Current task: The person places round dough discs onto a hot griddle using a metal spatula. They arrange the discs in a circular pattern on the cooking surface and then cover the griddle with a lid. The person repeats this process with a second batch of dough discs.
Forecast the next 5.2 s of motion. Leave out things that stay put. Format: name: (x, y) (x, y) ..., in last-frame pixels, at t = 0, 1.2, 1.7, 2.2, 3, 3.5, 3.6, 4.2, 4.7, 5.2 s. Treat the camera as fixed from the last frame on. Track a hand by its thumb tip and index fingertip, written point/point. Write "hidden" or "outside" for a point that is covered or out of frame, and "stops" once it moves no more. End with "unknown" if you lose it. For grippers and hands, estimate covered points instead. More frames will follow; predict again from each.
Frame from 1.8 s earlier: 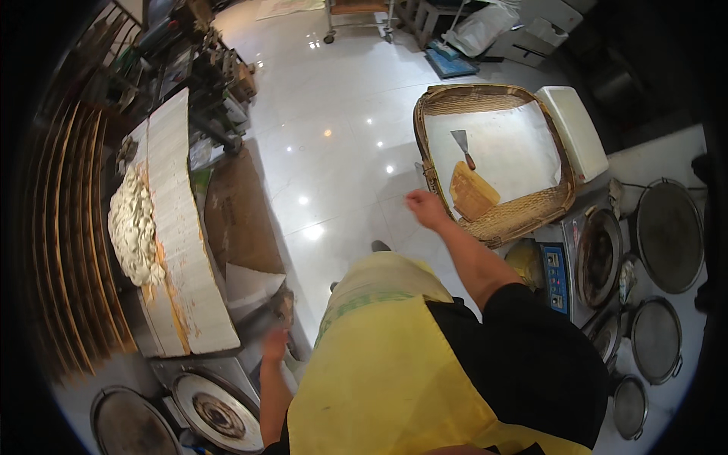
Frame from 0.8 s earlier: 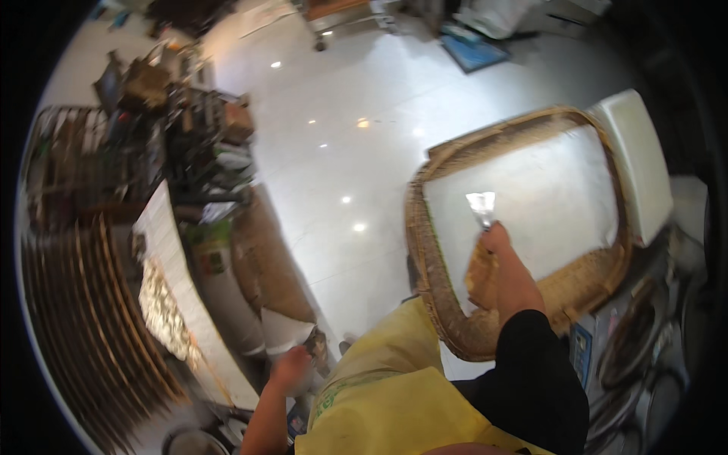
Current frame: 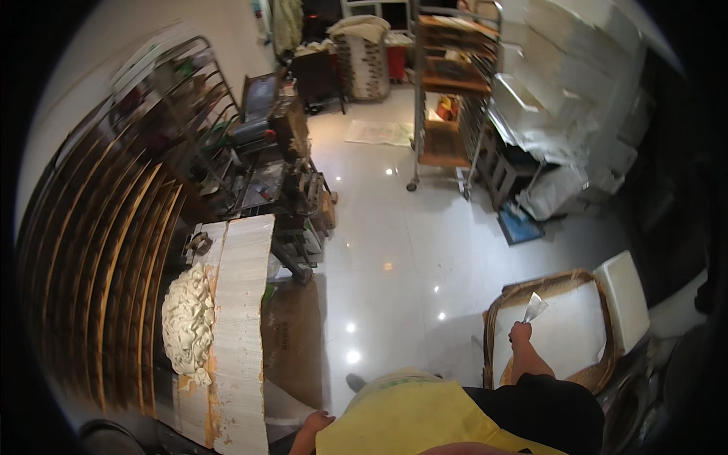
metal spatula: (532, 312) (369, 244) (313, 231) (190, 140) (259, 233) (265, 234) (260, 239) (252, 238) (252, 238) hidden
long wooden board: hidden (31, 208) (32, 202) hidden (250, 345) (257, 347) stops
right hand: (508, 325)/(508, 327) (382, 266)/(385, 265) (323, 249)/(330, 253) (179, 118)/(169, 124) (265, 236)/(270, 242) (279, 242)/(283, 239) (277, 245)/(279, 242) (357, 213)/(362, 214) (416, 185)/(422, 186) (409, 162)/(412, 165)

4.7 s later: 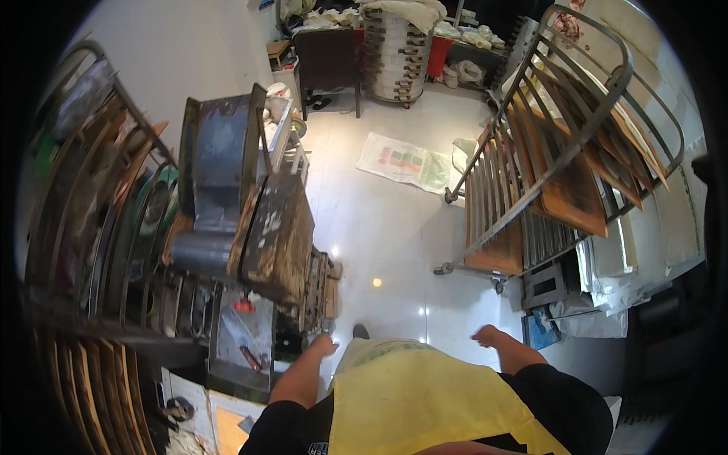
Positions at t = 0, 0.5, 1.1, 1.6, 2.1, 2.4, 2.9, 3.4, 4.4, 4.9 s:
left hand: (347, 343)/(338, 341) (376, 233)/(370, 234) (347, 197)/(340, 205) (300, 193)/(296, 202) (285, 204)/(282, 207) (280, 203)/(278, 207) (291, 199)/(284, 203) (329, 181)/(326, 186) (327, 158)/(321, 164) (337, 141)/(330, 146)
right hand: (476, 340)/(483, 342) (474, 285)/(476, 290) (450, 166)/(451, 168) (419, 169)/(423, 172) (416, 161)/(419, 163) (403, 158)/(406, 161) (405, 158)/(408, 161) (405, 141)/(407, 145) (444, 158)/(445, 161) (434, 144)/(435, 148)

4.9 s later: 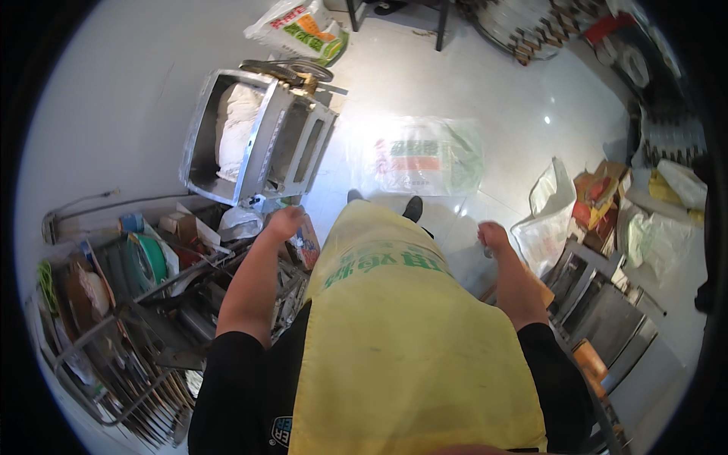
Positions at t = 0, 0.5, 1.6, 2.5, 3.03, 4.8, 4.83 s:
metal spatula: hidden hidden (230, 388) (230, 388) (230, 388) (246, 429) (246, 428)
left hand: (306, 220)/(300, 216) (323, 266)/(319, 264) (416, 316)/(411, 314) (356, 387)/(359, 388) (385, 391)/(391, 389) (261, 442)/(262, 442) (259, 441)/(260, 440)
right hand: (479, 226)/(478, 231) (485, 204)/(486, 206) (377, 136)/(385, 130) (319, 362)/(317, 357) (264, 396)/(261, 393) (253, 427)/(257, 427) (252, 426)/(256, 426)

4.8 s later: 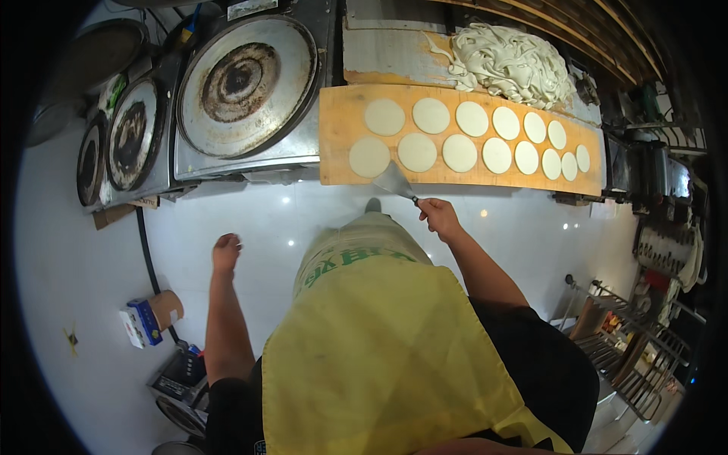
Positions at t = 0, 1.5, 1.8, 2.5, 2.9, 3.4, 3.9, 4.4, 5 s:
metal spatula: (399, 185) (323, 156) (330, 157) (384, 123) (353, 146) (415, 178) (430, 197) (397, 178) (296, 60)
round dough disc: (370, 157) (311, 101) (310, 96) (297, 86) stops
round dough disc: (384, 117) (384, 117) (384, 117) (386, 105) (350, 135) (315, 116) (301, 57) (314, 61) (304, 52)
round dough disc: (417, 152) (417, 152) (417, 152) (417, 152) (417, 152) (417, 152) (431, 163) (392, 139) (293, 73)
left hand: (237, 235)/(238, 234) (307, 88)/(321, 91) (311, 70)/(323, 66) (321, 92)/(329, 93) (349, 125)/(362, 132) (309, 103)/(325, 102) (299, 49)/(309, 48) (315, 49)/(319, 44) (293, 63)/(308, 64)
right hand: (422, 203)/(420, 210) (340, 197)/(345, 203) (346, 197)/(349, 203) (393, 150)/(386, 153) (366, 179)/(371, 180) (412, 204)/(406, 205) (434, 219)/(430, 216) (405, 205)/(403, 202) (315, 73)/(324, 75)

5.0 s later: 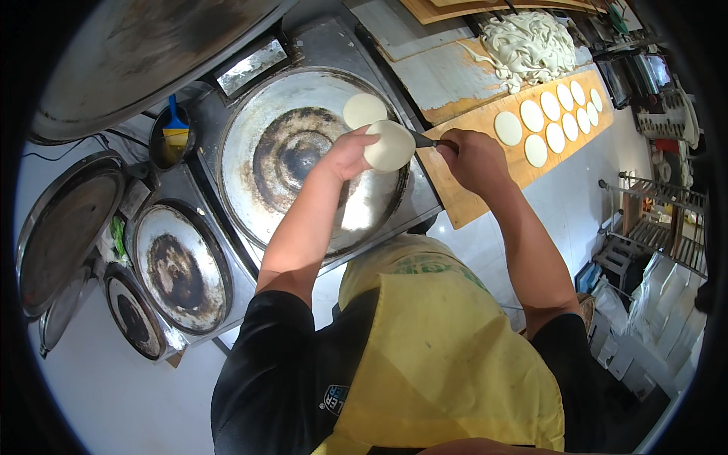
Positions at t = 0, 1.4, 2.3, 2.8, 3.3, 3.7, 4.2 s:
metal spatula: (424, 141) (513, 152) (530, 176) (549, 181) (544, 195) (447, 153) (376, 142)
round dough disc: (388, 146) (325, 91) stops
round dough disc: (507, 127) (509, 129) (463, 177) (287, 116) (286, 94) stops
round dough disc: (536, 150) (536, 150) (536, 150) (544, 157) (535, 168) (408, 138) (279, 138)
left hand: (378, 133)/(386, 126) (347, 126)/(353, 123) (459, 164)/(464, 161) (285, 107)/(286, 100) (285, 85)/(282, 80) (332, 104)/(357, 104) (274, 134)/(274, 126)
right hand: (446, 148)/(449, 146) (517, 169)/(513, 176) (533, 195)/(525, 200) (555, 197)/(548, 196) (553, 212)/(546, 211) (472, 160)/(465, 163) (414, 151)/(419, 146)

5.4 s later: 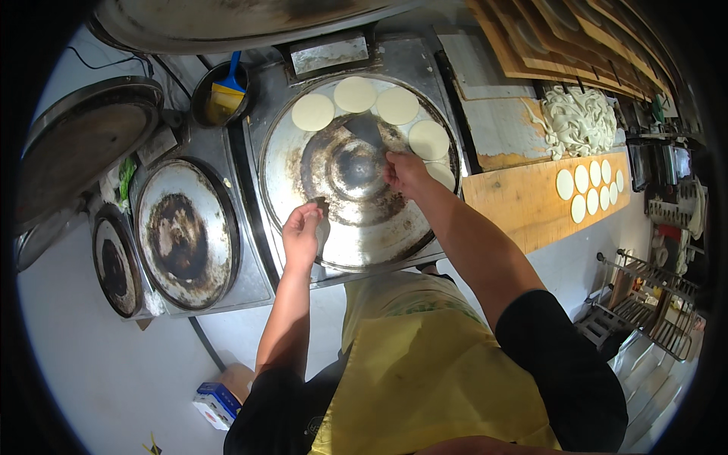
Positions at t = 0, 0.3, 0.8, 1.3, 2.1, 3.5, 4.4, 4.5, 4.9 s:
metal spatula: (369, 132) (364, 119) (369, 127) (367, 125) (342, 143) (569, 235) (582, 234) (579, 235) (563, 235)
round dough disc: (564, 184) (564, 184) (564, 184) (564, 184) (564, 184) (530, 209) (308, 167) (298, 156) (298, 138)
round dough disc: (578, 208) (578, 208) (578, 208) (578, 208) (578, 208) (578, 208) (586, 211) (581, 209) (558, 204)
left hand: (313, 212)/(316, 206) (307, 211)/(310, 205) (334, 189)/(336, 182) (332, 210)/(333, 204) (323, 218)/(326, 211) (552, 203)/(550, 206) (312, 164)/(310, 153) (299, 155)/(299, 143) (286, 135)/(290, 128)
right hand: (388, 154)/(387, 159) (384, 140)/(380, 145) (387, 149)/(384, 152) (383, 146)/(379, 152) (357, 175)/(359, 174) (577, 254)/(572, 253) (582, 250)/(577, 245) (581, 252)/(575, 247) (571, 256)/(563, 252)

